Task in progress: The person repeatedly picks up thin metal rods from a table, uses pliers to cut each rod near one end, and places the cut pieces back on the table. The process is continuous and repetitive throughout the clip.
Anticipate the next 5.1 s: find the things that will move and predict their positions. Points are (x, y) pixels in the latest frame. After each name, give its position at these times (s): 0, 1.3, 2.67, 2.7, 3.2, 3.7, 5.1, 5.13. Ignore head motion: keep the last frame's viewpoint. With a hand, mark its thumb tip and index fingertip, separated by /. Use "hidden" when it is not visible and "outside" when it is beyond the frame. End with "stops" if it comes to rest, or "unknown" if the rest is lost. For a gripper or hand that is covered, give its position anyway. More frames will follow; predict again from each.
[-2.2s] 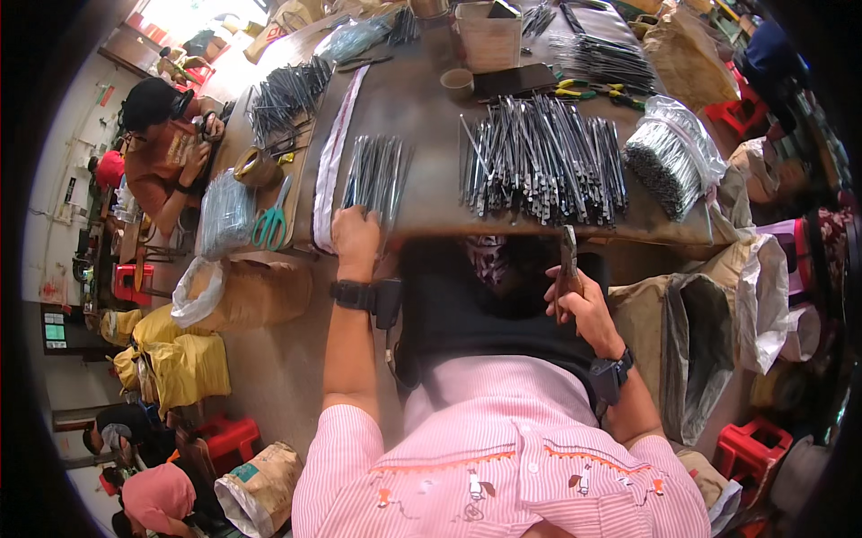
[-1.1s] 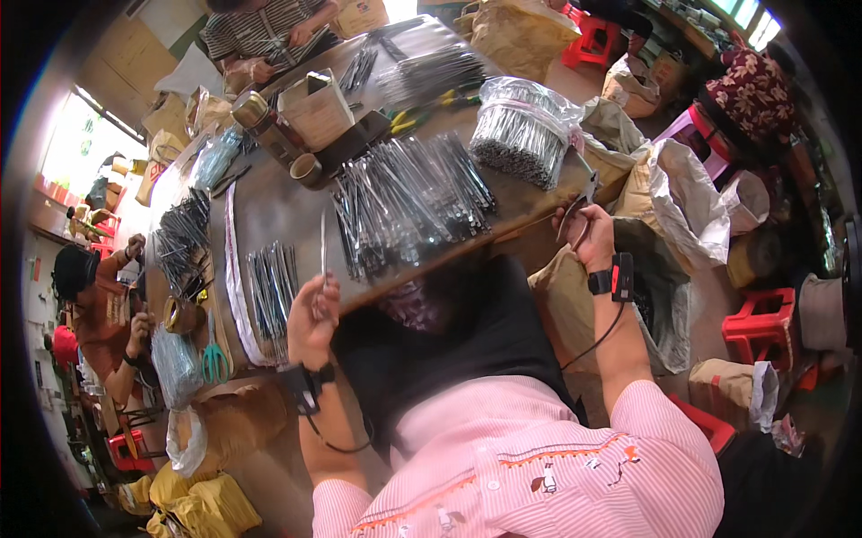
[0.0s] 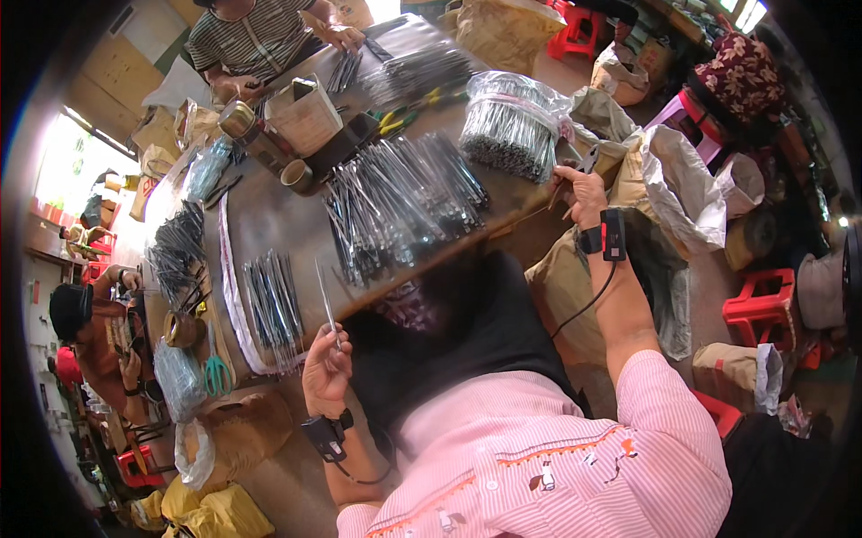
pliers with brown handles: (576, 182) (577, 163) (557, 198) (554, 203) (487, 273) (480, 288) (470, 289) (469, 289)
folded flat metal strip: (326, 301) (344, 302) (366, 300) (368, 299) (410, 297) (393, 305) (415, 294) (416, 294)
thin metal rod: hidden hidden (551, 162) (548, 163) (476, 264) (474, 276) (443, 298) (442, 298)
left hand: (331, 333)/(332, 325) (351, 338)/(353, 329) (377, 344)/(380, 328) (380, 344)/(383, 327) (430, 338)/(426, 327) (431, 336)/(425, 328) (431, 349)/(438, 336) (422, 343)/(436, 335)
right hand: (557, 167)/(562, 169) (556, 158)/(563, 165) (553, 167)/(550, 173) (549, 175)/(546, 180) (463, 281)/(464, 273) (450, 309)/(452, 301) (443, 300)/(442, 289) (442, 301)/(442, 290)

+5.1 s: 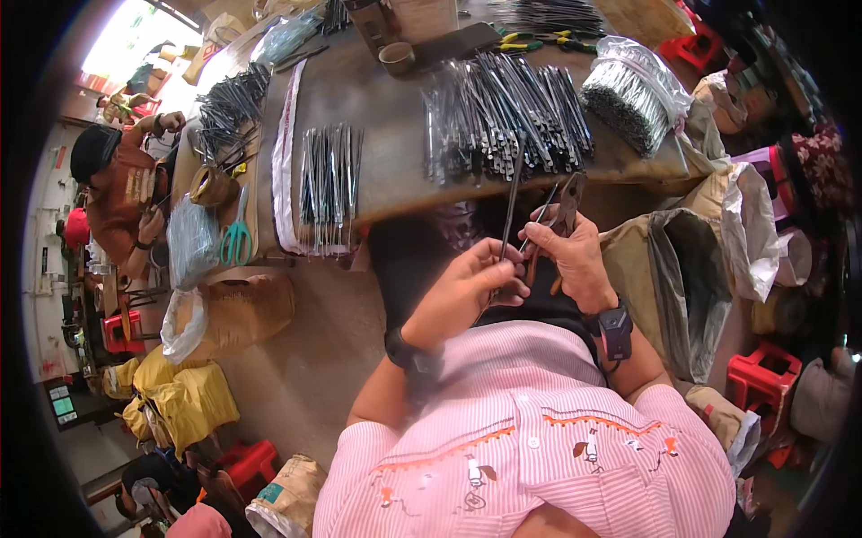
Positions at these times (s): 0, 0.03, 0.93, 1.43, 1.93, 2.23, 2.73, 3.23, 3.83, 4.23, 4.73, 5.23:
pliers with brown handles: (563, 226) (562, 226) (574, 245) (549, 257) (542, 252) (539, 243) (547, 230) (540, 229) (651, 201) (675, 171) (679, 172) (676, 180)
folded flat metal strip: (512, 208) (512, 208) (557, 283) (561, 282) (554, 270) (527, 219) hidden hidden hidden hidden hidden hidden
folded flat metal strip: hidden hidden hidden hidden hidden hidden hidden hidden (388, 146) (386, 175) (394, 176) (402, 180)
thin metal rod: (536, 223) (535, 223) (541, 225) (539, 224) (531, 218) (522, 212) hidden hidden hidden hidden hidden hidden
left hand: (511, 272)/(519, 260) (503, 262)/(516, 259) (511, 260)/(519, 246) (505, 257)/(516, 242) (503, 259)/(510, 243) (487, 256)/(485, 229) (335, 196)/(330, 196) (422, 161)/(409, 156) (381, 189)/(384, 181) (382, 219)/(386, 207) (391, 226)/(397, 212) (400, 234)/(408, 219)
right hand: (533, 227)/(533, 216) (533, 227)/(532, 216) (567, 289)/(544, 255) (566, 282)/(551, 252) (556, 274)/(551, 262) (551, 266)/(543, 252) (552, 261)/(538, 246) (546, 264)/(527, 249) (651, 205)/(635, 200) (658, 159)/(660, 162) (661, 158)/(663, 159) (679, 153)/(670, 150)

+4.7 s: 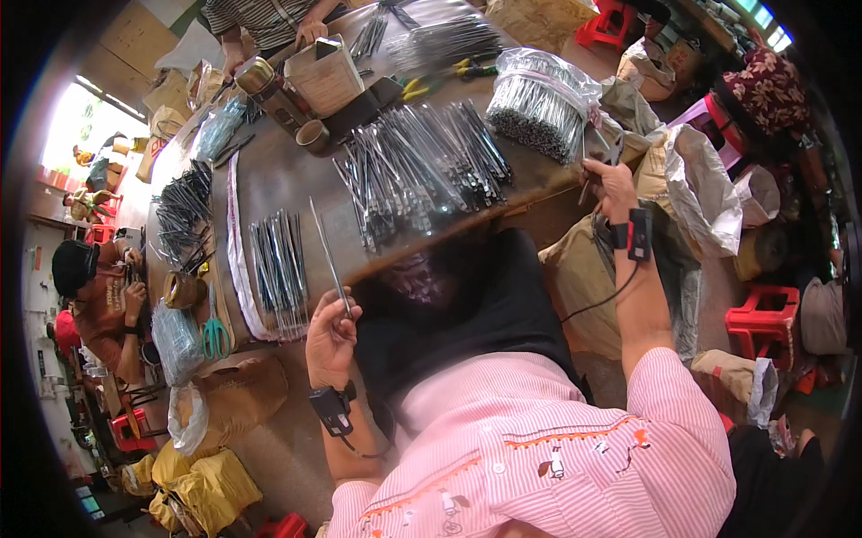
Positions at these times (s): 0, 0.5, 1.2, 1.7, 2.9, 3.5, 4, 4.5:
pliers with brown handles: (606, 164) (603, 174) (575, 186) (508, 248) (496, 254) (492, 257) (514, 263) (493, 281)
folded flat metal strip: (330, 256) (337, 258) (395, 267) (404, 263) (422, 269) (429, 312) (492, 302) (504, 309)
thin metal rod: hidden (588, 152) (575, 168) (496, 237) (462, 301) (464, 293) (461, 270) (467, 259)
left hand: (338, 302)/(341, 287) (347, 308)/(352, 292) (422, 316)/(416, 304) (446, 303)/(440, 293) (455, 327)/(459, 305) (451, 294)/(451, 299) (452, 299)/(454, 283) (444, 294)/(448, 274)
right hand: (584, 157)/(588, 157) (599, 146)/(590, 146) (561, 188)/(559, 181) (476, 260)/(479, 251) (471, 266)/(473, 253) (468, 273)/(469, 265) (516, 271)/(495, 270) (514, 310)/(485, 276)

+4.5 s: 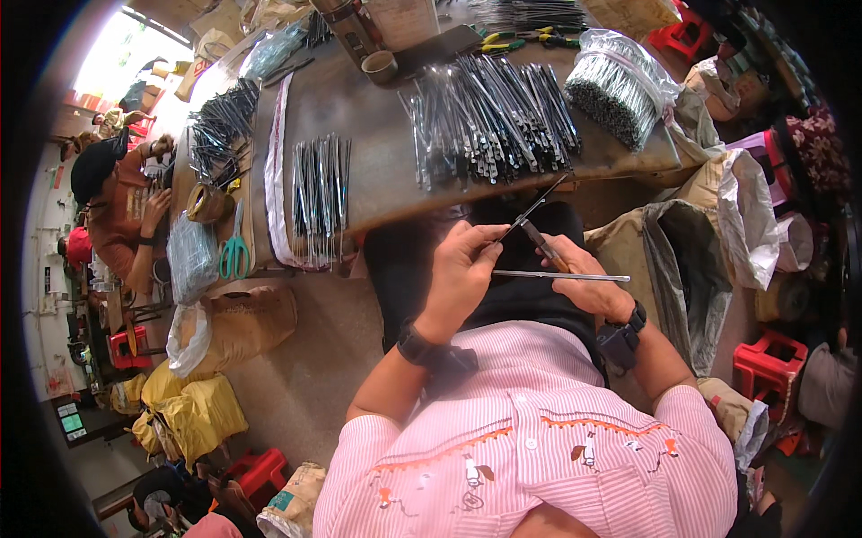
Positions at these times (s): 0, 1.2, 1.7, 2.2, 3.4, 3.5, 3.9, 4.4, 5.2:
pliers with brown handles: (544, 246) (532, 227) (540, 224) (550, 226) (655, 179) (656, 167) (655, 165) (603, 205) (560, 210)
folded flat metal strip: (555, 276) (327, 193) hidden hidden hidden hidden hidden hidden hidden
folded flat metal strip: hidden hidden hidden hidden (383, 184) (387, 184) (411, 193) (489, 206) (493, 218)
thin metal rod: hidden hidden hidden hidden (659, 143) (661, 139) (651, 146) (563, 211) (526, 230)
left hand: (497, 247)/(506, 227) (345, 210)/(339, 205) (373, 181)/(359, 178) (432, 147)/(429, 149) (392, 228)/(402, 216) (392, 230)/(406, 218) (435, 251)/(431, 239) (508, 257)/(507, 245) (510, 274)/(510, 255)
right hand: (559, 281)/(537, 240) (542, 260)/(527, 243) (545, 259)/(526, 242) (555, 261)/(535, 244) (659, 154)/(654, 157) (664, 144)/(658, 146) (652, 144)/(649, 146) (579, 199)/(581, 192) (538, 212)/(534, 197)

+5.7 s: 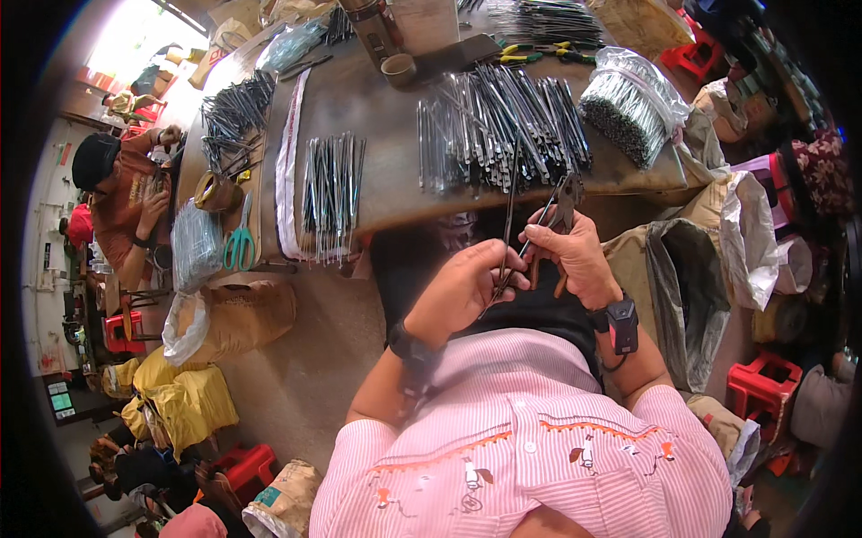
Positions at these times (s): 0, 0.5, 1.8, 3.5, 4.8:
pliers with brown handles: (560, 226) (574, 242) (541, 252) (592, 239) (669, 198)
folded flat metal strip: (510, 213) (521, 238) (519, 237) hidden hidden
folded flat metal strip: hidden hidden hidden (415, 146) (386, 199)
left hand: (502, 249)/(514, 254) (509, 258)/(510, 247) (506, 263)/(491, 235) (395, 160)/(400, 162) (391, 243)/(397, 225)
right hand: (533, 228)/(532, 223) (579, 224)/(556, 230) (554, 279)/(546, 269) (592, 264)/(573, 247) (667, 173)/(663, 173)

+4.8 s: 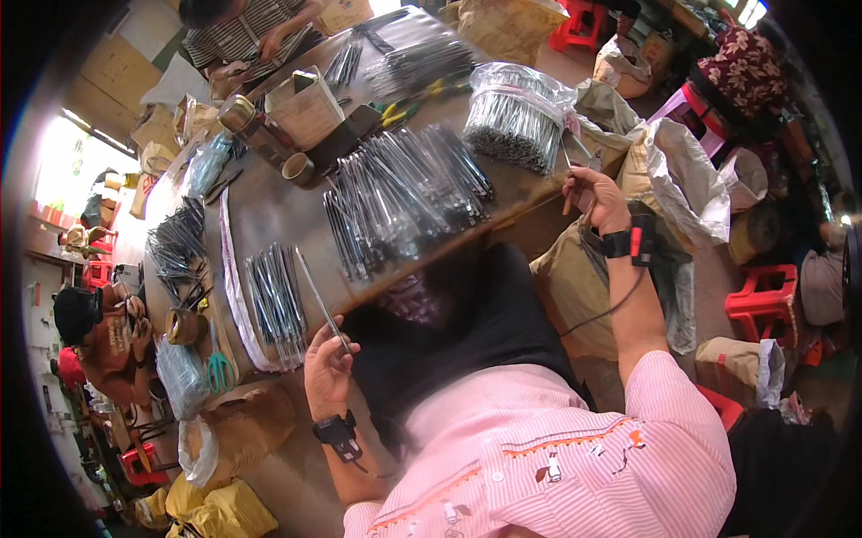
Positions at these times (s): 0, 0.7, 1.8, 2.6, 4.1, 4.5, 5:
pliers with brown handles: (585, 188) (548, 209) (494, 260) (477, 277) (490, 282) (505, 270) (482, 268)
folded flat metal strip: (321, 299) (377, 299) (405, 290) (420, 329) (506, 334) (491, 323) (507, 330)
thin metal rod: (567, 159) (538, 176) (458, 289) (452, 314) (459, 280) (446, 280) (457, 288)
left hand: (337, 336)/(338, 317) (395, 332)/(390, 317) (441, 331)/(438, 317) (439, 315)/(444, 313) (448, 313)/(449, 300) (438, 313)/(440, 300) (450, 313)/(452, 300)
right hand: (573, 166)/(570, 167) (535, 203)/(531, 200) (471, 265)/(468, 256) (457, 292)/(455, 286) (487, 314)/(476, 296) (480, 293)/(477, 283) (458, 287)/(455, 284)

